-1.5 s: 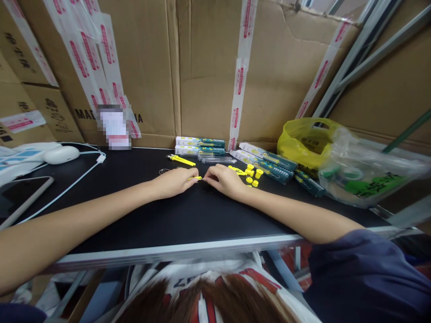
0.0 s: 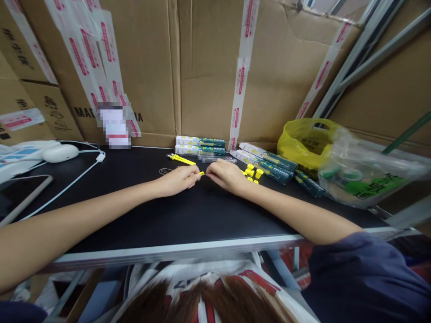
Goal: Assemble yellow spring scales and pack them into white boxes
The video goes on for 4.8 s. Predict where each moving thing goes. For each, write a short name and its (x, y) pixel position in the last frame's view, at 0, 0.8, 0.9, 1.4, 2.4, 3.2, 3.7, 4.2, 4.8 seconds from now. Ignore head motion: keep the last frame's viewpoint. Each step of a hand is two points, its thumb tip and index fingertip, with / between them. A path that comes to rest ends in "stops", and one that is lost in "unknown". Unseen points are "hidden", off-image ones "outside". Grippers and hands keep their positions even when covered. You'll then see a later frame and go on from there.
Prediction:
left hand: (202, 176)/(195, 182) (201, 176)/(196, 182) (201, 176)/(196, 182) (201, 177)/(195, 182) (200, 177)/(197, 180) (201, 178)/(196, 182) (200, 180)/(197, 182) (201, 174)/(201, 174) (203, 179)/(199, 182)

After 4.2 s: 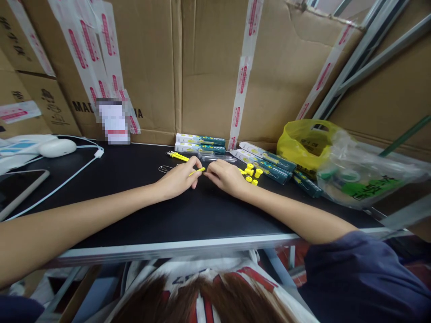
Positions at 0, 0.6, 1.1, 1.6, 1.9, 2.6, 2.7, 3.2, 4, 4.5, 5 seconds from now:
left hand: (202, 172)/(201, 172) (203, 177)/(199, 180) (204, 176)/(200, 180) (203, 178)/(199, 182) (203, 177)/(198, 181) (203, 177)/(197, 181) (204, 178)/(198, 181) (203, 178)/(196, 181) (202, 173)/(208, 159) (202, 185)/(211, 156) (193, 158)/(198, 151)
right hand: (206, 174)/(211, 176) (208, 175)/(215, 175) (208, 174)/(214, 174) (208, 176)/(215, 176) (207, 176)/(213, 176) (207, 175)/(214, 174) (207, 175)/(216, 174) (207, 176)/(212, 177) (205, 172)/(212, 175) (204, 183)/(203, 178) (206, 173)/(212, 176)

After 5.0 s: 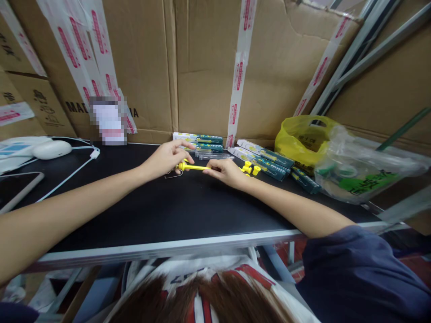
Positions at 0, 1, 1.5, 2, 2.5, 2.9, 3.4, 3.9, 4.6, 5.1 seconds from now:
yellow spring scale rod with hook: (193, 167) (196, 161) (190, 158) (180, 161) (189, 166) hidden hidden hidden (187, 171) (187, 171)
short yellow plastic clip piece: hidden hidden hidden hidden (239, 182) (239, 182) (235, 182) (214, 163) (205, 168) (207, 170)
left hand: (189, 156)/(194, 149) (190, 147)/(187, 146) (187, 142)/(181, 141) (186, 140)/(186, 143) (202, 166)/(201, 167) (202, 165)/(201, 168) (199, 160)/(201, 164) (198, 160)/(196, 167) (201, 170)/(194, 174) (202, 171)/(194, 176)
right hand: (203, 172)/(209, 174) (197, 175)/(196, 183) (195, 181)/(198, 187) (197, 178)/(197, 183) (233, 162)/(231, 163) (244, 166)/(242, 167) (241, 183)/(239, 182) (211, 165)/(215, 162) (204, 170)/(207, 168) (205, 172)/(207, 170)

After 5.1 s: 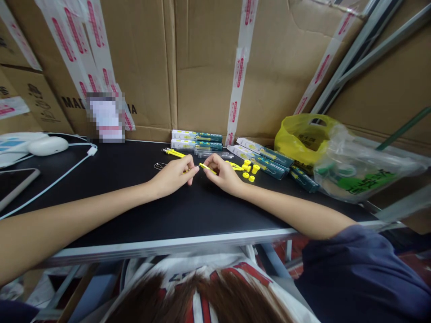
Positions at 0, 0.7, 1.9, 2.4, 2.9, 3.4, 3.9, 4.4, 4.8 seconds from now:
right hand: (204, 170)/(206, 168) (202, 174)/(208, 172) (199, 177)/(205, 173) (198, 178)/(205, 174) (198, 172)/(203, 175) (206, 161)/(205, 171) stops

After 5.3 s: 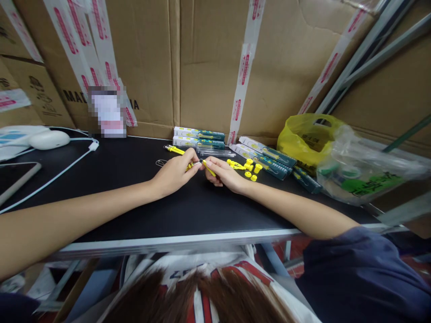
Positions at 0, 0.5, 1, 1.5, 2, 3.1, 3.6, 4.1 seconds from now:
yellow spring scale rod with hook: (190, 165) (190, 165) (191, 166) hidden hidden (177, 173) (172, 178) (168, 181)
short yellow plastic clip piece: (209, 169) (207, 168) (206, 169) (204, 171) (210, 166) (201, 157) stops
clear plastic tube: (218, 152) (218, 152) (218, 152) (218, 152) (218, 152) (218, 152) (216, 151) (217, 133)
left hand: (200, 165)/(196, 165) (199, 165)/(196, 166) (201, 165)/(197, 167) (200, 163)/(194, 173) (204, 166)/(199, 174) (199, 153)/(193, 153) (201, 157)/(192, 153) (202, 159)/(192, 154)
right hand: (205, 161)/(205, 170) (204, 164)/(204, 171) (203, 166)/(204, 173) (202, 175)/(210, 179) (208, 168)/(210, 171) (223, 156)/(221, 154) (220, 157)/(218, 154) (219, 146)/(221, 142)

